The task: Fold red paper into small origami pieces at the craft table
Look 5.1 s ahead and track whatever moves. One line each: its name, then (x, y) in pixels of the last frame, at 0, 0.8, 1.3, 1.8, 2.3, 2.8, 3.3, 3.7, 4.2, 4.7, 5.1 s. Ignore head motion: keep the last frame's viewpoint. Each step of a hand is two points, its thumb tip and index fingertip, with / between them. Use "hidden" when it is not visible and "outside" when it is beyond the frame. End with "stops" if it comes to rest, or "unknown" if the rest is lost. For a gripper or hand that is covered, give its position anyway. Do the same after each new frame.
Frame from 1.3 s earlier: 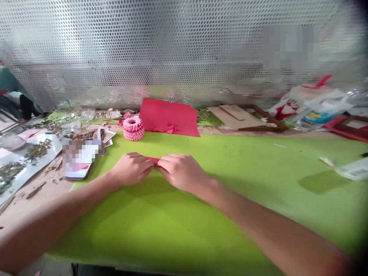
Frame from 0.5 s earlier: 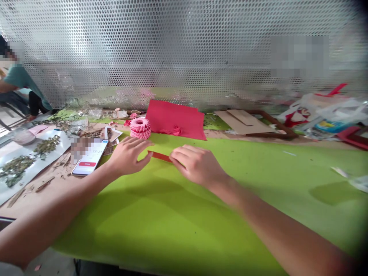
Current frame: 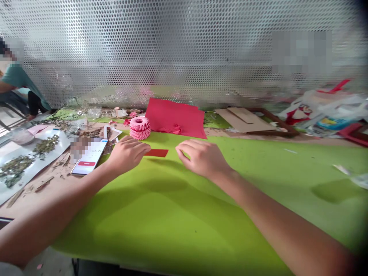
red paper piece, repeatedly folded: (155, 153) (156, 160) (160, 156) (163, 161) (161, 161) (158, 161) (163, 150) (163, 157) (165, 148) (163, 162) (157, 155)
left hand: (147, 148)/(149, 151) (146, 150)/(151, 152) (159, 177)/(162, 142) (149, 154)/(155, 138) (158, 170)/(162, 147) (153, 163)/(158, 160) (147, 146)/(149, 147) (158, 158)/(160, 155) (139, 140)/(142, 140) (153, 156)/(156, 160) (146, 148)/(147, 151)
right hand: (178, 150)/(177, 154) (177, 158)/(178, 163) (165, 157)/(170, 165) (163, 168)/(180, 171) (164, 174)/(159, 164) (164, 166)/(163, 159) (175, 151)/(172, 152) (168, 158)/(167, 159) (177, 149)/(174, 152) (169, 158)/(167, 160) (173, 154)/(171, 152)

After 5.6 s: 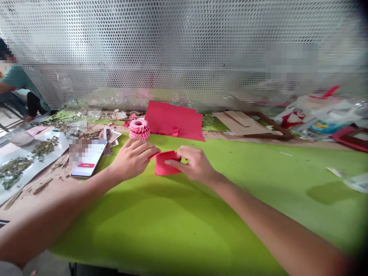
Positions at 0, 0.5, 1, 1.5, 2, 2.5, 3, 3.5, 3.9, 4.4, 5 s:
red paper piece, repeatedly folded: (166, 163) (158, 161) (157, 164) (157, 164) (156, 163) (150, 163) stops
red paper rectangle: hidden hidden hidden hidden hidden (166, 164) (167, 164) (167, 164) (167, 164) (167, 164) (169, 157)
left hand: (150, 156)/(160, 150) (148, 163)/(152, 162) (150, 163)/(157, 156) (152, 163)/(157, 153) (152, 164)/(155, 153) (149, 164)/(154, 153) (149, 165)/(154, 153) (150, 165)/(154, 152) (150, 165)/(155, 153) (150, 165)/(155, 152) (152, 172)/(155, 151)
right hand: (167, 160)/(178, 164) (166, 164)/(161, 155) (163, 167)/(157, 156) (163, 164)/(156, 155) (163, 164)/(157, 154) (164, 165)/(158, 154) (165, 165)/(157, 155) (165, 165)/(158, 155) (165, 165)/(158, 155) (166, 166)/(158, 154) (170, 157)/(165, 154)

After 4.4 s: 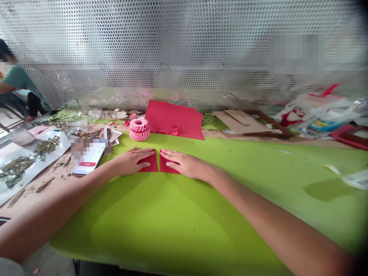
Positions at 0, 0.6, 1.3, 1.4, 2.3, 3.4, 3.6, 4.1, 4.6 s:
red paper piece, repeatedly folded: (149, 162) (148, 161) (149, 159) (151, 160) (161, 159) (158, 160) (158, 160) (160, 160) (163, 154)
red paper rectangle: (168, 163) (169, 155) (174, 141) stops
left hand: (150, 164)/(156, 151) (153, 171)/(156, 150) (153, 165)/(157, 147) (154, 165)/(159, 147) (155, 156)/(158, 157) (154, 153)/(157, 154) (154, 153)/(157, 154) (157, 154)/(157, 150) (162, 163)/(159, 143)
right hand: (166, 164)/(159, 153) (170, 156)/(165, 153) (165, 157)/(161, 150) (163, 160)/(160, 152) (169, 148)/(167, 154) (163, 157)/(162, 154) (162, 157)/(162, 154) (158, 167)/(160, 173) (160, 163)/(163, 170)

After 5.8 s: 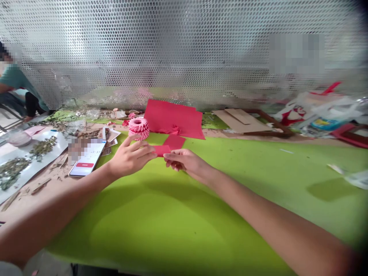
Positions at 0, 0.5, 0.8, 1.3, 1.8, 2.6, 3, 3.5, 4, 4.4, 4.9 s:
red paper piece, repeatedly folded: (161, 151) (157, 159) (158, 165) (159, 165) (162, 161) (160, 158) (162, 164) (158, 161) (158, 156) (156, 159) (157, 165)
left hand: (151, 155)/(155, 157) (155, 157)/(155, 158) (156, 159)/(158, 161) (156, 162)/(158, 164) (153, 157)/(155, 152) (152, 153)/(154, 154) (155, 164)/(162, 150) (152, 149)/(158, 143) (153, 152)/(154, 134) (160, 163)/(160, 158) (161, 163)/(160, 167)
right hand: (162, 156)/(166, 162) (163, 161)/(163, 160) (163, 161)/(163, 163) (163, 162)/(162, 164) (166, 159)/(166, 162) (165, 160)/(163, 159) (164, 158)/(174, 165) (161, 163)/(166, 168) (162, 159)/(169, 167) (162, 160)/(166, 165) (164, 160)/(164, 162)

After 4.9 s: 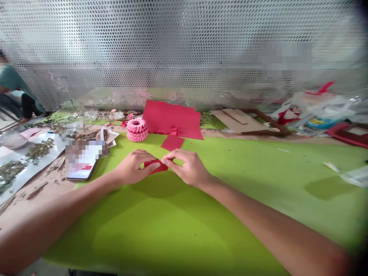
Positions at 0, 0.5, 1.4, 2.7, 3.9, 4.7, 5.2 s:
red paper piece, repeatedly folded: (156, 166) (160, 161) (160, 161) (160, 158) (157, 163) stops
left hand: (160, 164)/(159, 168) (152, 154)/(154, 149) (154, 157)/(155, 158) (148, 155)/(158, 151) (149, 165)/(157, 160) (152, 164)/(157, 160) (148, 165)/(154, 161)
right hand: (163, 161)/(162, 163) (165, 155)/(166, 158) (165, 158)/(163, 161) (165, 160)/(170, 161) (163, 167)/(155, 158) stops

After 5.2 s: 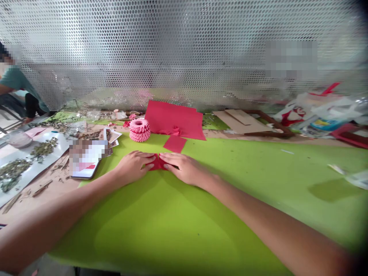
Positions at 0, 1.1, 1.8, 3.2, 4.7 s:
red paper piece, repeatedly folded: (158, 162) (152, 162) (151, 163) (157, 167) (193, 139)
red paper rectangle: (175, 143) (175, 143) (175, 143) (175, 143) (172, 151)
small red paper piece: hidden (165, 163) (170, 164) (193, 140) hidden
left hand: (150, 164)/(157, 161) (155, 167)/(156, 158) (155, 171)/(157, 155) (156, 171)/(163, 146) (156, 166)/(162, 153)
right hand: (165, 166)/(157, 158) (165, 166)/(158, 157) (163, 169)/(158, 161) (159, 173)/(161, 163) (169, 159)/(167, 144)

